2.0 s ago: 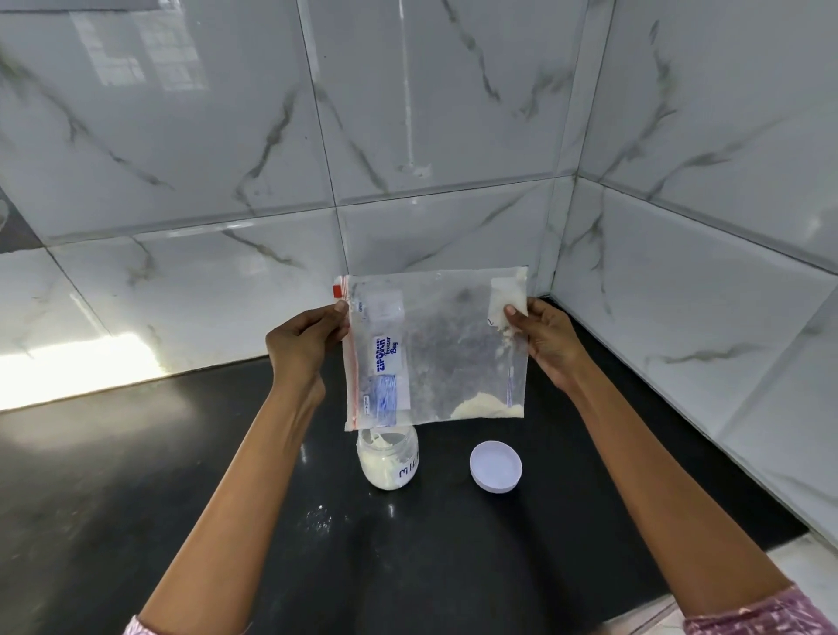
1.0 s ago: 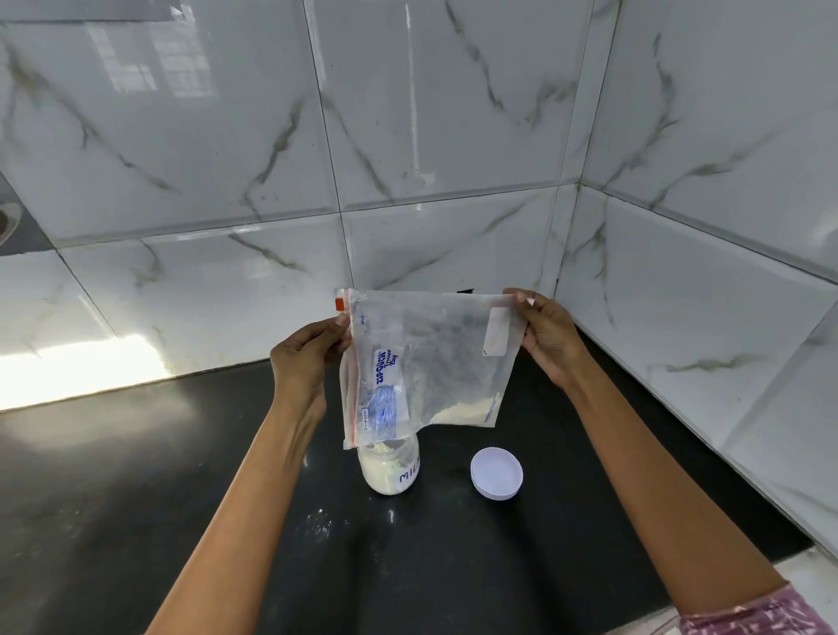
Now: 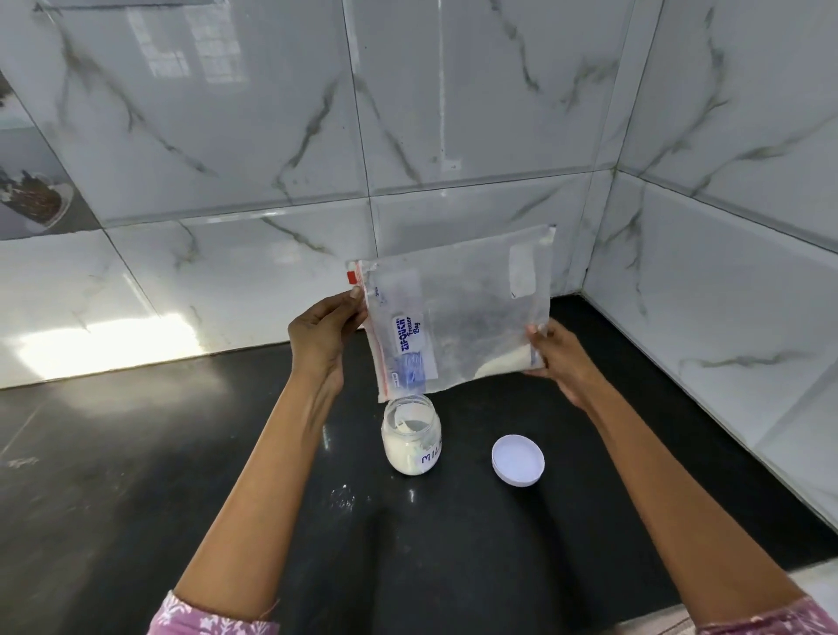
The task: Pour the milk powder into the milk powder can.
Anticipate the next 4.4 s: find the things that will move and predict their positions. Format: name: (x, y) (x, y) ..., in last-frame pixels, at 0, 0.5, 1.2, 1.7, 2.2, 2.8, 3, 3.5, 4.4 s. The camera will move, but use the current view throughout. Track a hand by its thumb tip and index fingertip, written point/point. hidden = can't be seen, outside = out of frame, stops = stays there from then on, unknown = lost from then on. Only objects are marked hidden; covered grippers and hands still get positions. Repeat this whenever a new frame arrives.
clear zip bag: (456, 314) (433, 298) (422, 308) (413, 308) (405, 310) (396, 309) (396, 309) (394, 313) (388, 318)
left hand: (358, 293)/(360, 292) (360, 346)/(336, 325) (363, 390)/(351, 378) (366, 397)/(366, 393) (372, 401)/(379, 388) (368, 400)/(375, 395) stops
right hand: (526, 323)/(519, 319) (522, 291)/(518, 297) (503, 285)/(501, 289) (494, 282)/(496, 288) (489, 282)/(490, 287) (498, 300)/(495, 297) (512, 307)/(495, 295) (500, 286)/(498, 289) (491, 284)/(491, 282)

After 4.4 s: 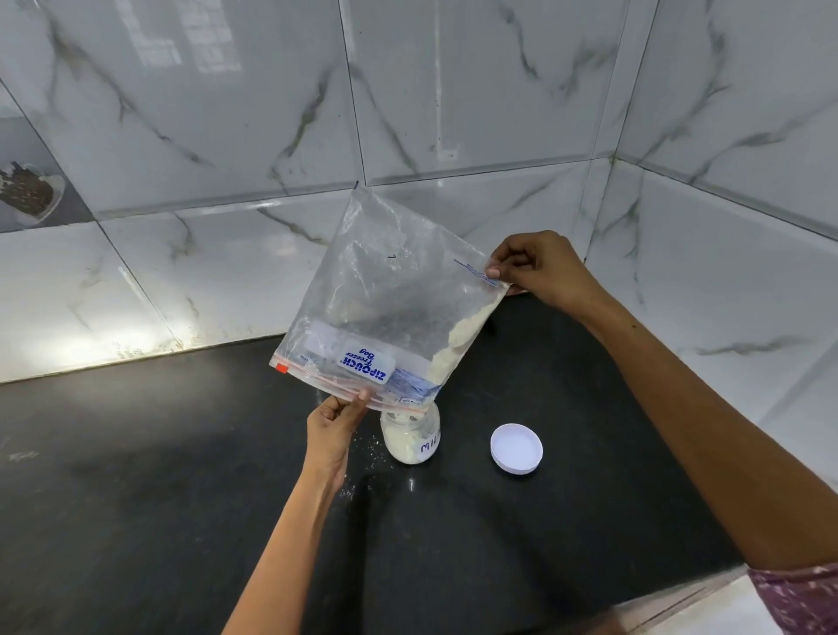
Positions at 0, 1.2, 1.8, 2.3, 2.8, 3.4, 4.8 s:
clear zip bag: (386, 308) (383, 320) (390, 314) (375, 314) (351, 325) stops
left hand: (367, 393)/(372, 387) (371, 395)/(374, 389) (372, 392)/(374, 386) (368, 399)/(369, 398) (367, 408)/(367, 407) (368, 412)/(365, 407) (368, 415)/(366, 406)
right hand: (489, 273)/(489, 271) (484, 277)/(485, 273) (490, 288)/(476, 288) (460, 273)/(445, 269) (419, 265)/(405, 265) (424, 282)/(426, 245) (434, 266)/(436, 256)

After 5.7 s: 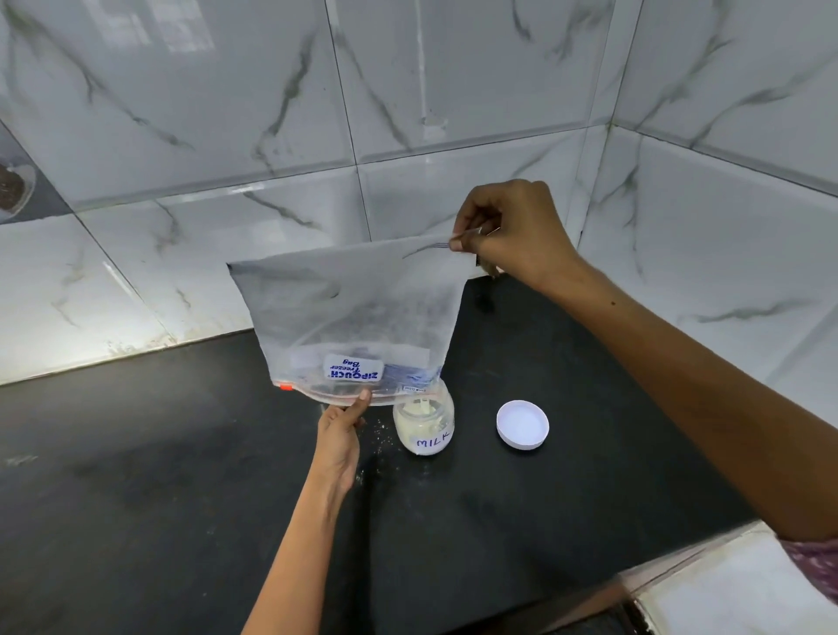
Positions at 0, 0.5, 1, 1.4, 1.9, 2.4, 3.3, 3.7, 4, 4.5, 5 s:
clear zip bag: (356, 322) (339, 330) (328, 325) (344, 298) (352, 318) (351, 332) (343, 327) (337, 316) (330, 315) (331, 325) (341, 311)
left hand: (372, 392)/(367, 375) (373, 393)/(367, 389) (379, 396)/(369, 394) (373, 387)/(363, 380) (381, 391)/(378, 377) (379, 394)/(377, 382) (372, 395)/(369, 385) (376, 398)/(369, 384) (371, 396)/(366, 394) (376, 397)/(367, 385) (378, 392)/(367, 382)
right hand: (453, 248)/(457, 242) (421, 254)/(428, 244) (387, 254)/(394, 235) (435, 223)/(439, 214) (433, 231)/(437, 223) (422, 247)/(425, 240) (410, 250)/(411, 242) (413, 256)/(422, 231) (402, 224)/(411, 226) (402, 244)/(420, 237) (413, 218)/(419, 223)

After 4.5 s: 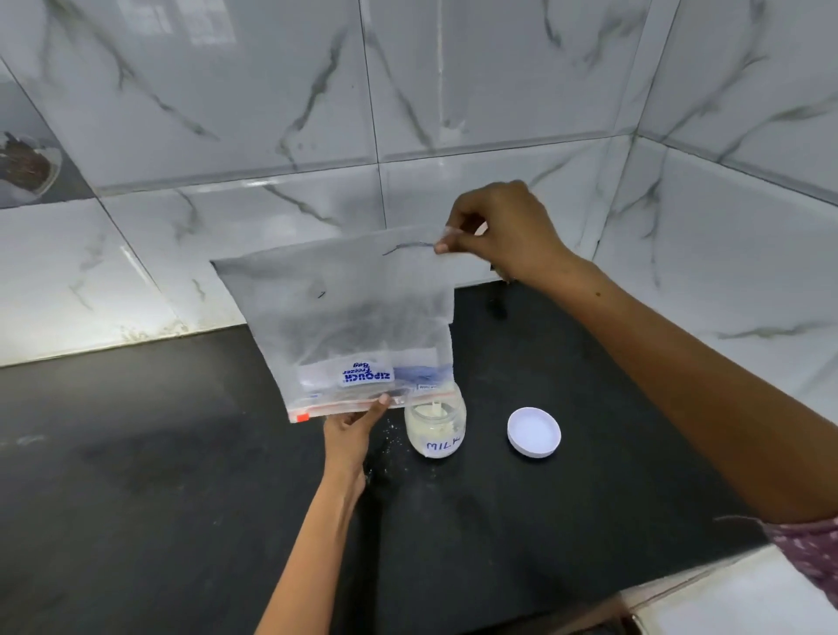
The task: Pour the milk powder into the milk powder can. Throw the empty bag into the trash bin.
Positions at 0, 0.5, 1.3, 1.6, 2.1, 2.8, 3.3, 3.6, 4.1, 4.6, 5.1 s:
clear zip bag: (351, 322) (361, 309) (401, 252) (428, 293) (431, 356) stops
round white lid: (533, 432) (533, 432) (533, 432) (533, 432) (533, 432) (533, 432) (529, 433) (511, 425) (499, 416) (505, 393) (512, 426)
left hand: (391, 397)/(381, 384) (393, 392)/(381, 382) (354, 312)/(350, 318) (365, 315)/(361, 318) (368, 376)/(370, 373) (395, 409)/(409, 401) (395, 411)/(416, 391) (399, 400)/(422, 395) (453, 437)/(422, 396) (462, 438)/(422, 399) (445, 446)/(414, 397)
right hand: (429, 245)/(447, 238) (441, 218)/(446, 224) (513, 241)/(513, 243) (510, 318)/(513, 316) (504, 373)/(510, 379) (497, 394)/(495, 388) (510, 464)/(507, 408) (504, 453)/(492, 398) (483, 440)/(484, 391) (481, 399)/(491, 365) (483, 422)/(495, 392)

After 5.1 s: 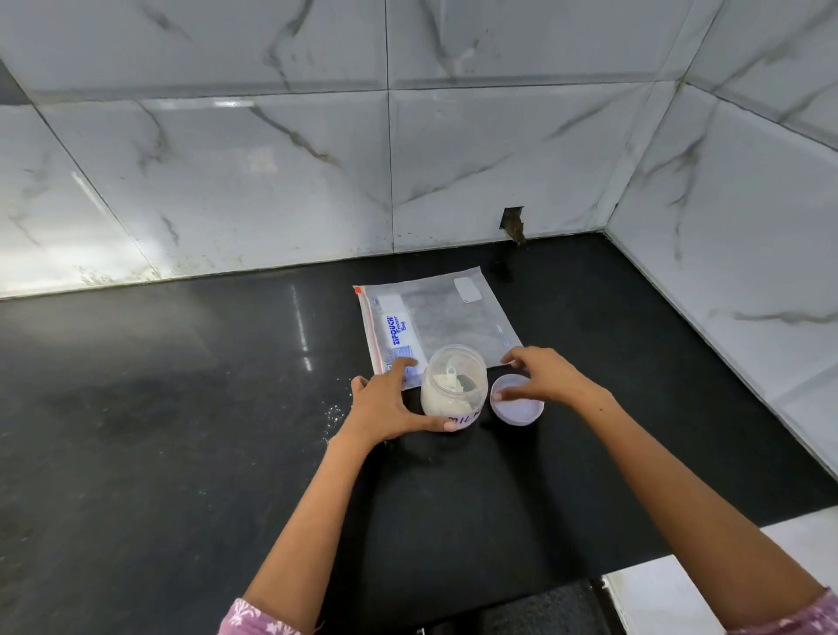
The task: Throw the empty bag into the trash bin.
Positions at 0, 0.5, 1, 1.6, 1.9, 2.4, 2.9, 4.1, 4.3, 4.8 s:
clear zip bag: (436, 325) (432, 329) (433, 327) (343, 316) (288, 382) outside outside outside stops
left hand: (454, 423)/(419, 367) (386, 373)/(386, 364) (372, 363)/(377, 358) (305, 354)/(308, 339) (263, 426)/(253, 404) outside outside outside outside outside
right hand: (491, 396)/(502, 364) (498, 343)/(495, 340) (505, 333)/(496, 332) (359, 301)/(359, 276) (287, 389)/(314, 355) outside outside outside outside outside

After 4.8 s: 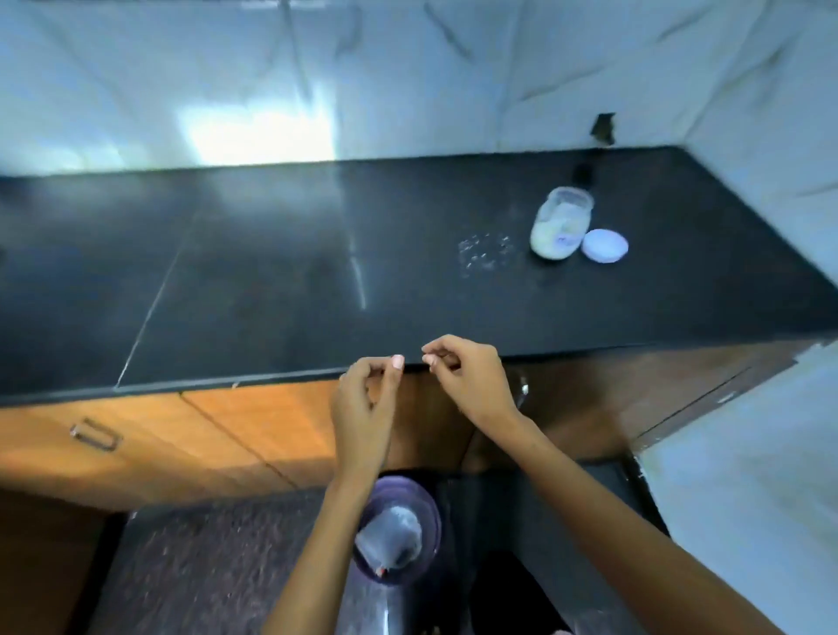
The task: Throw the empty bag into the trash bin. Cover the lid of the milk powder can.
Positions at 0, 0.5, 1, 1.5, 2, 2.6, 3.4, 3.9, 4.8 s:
round white lid: (605, 245) (605, 245) (603, 247) (599, 234) (563, 203) (556, 212) (556, 213) (559, 213) (565, 209)
left hand: (397, 360)/(399, 369) (513, 218)/(520, 243) (583, 226)/(543, 189) (592, 218)/(562, 194) (591, 213)/(564, 191) (588, 222)/(556, 193) (586, 226)/(556, 196) stops
right hand: (431, 359)/(424, 354) (590, 228)/(583, 223) (608, 238)/(607, 222) (595, 231)/(596, 203) (568, 204)/(583, 192) (551, 208)/(562, 189) (558, 212)/(558, 188) (570, 214)/(549, 192) (563, 174)/(595, 188)

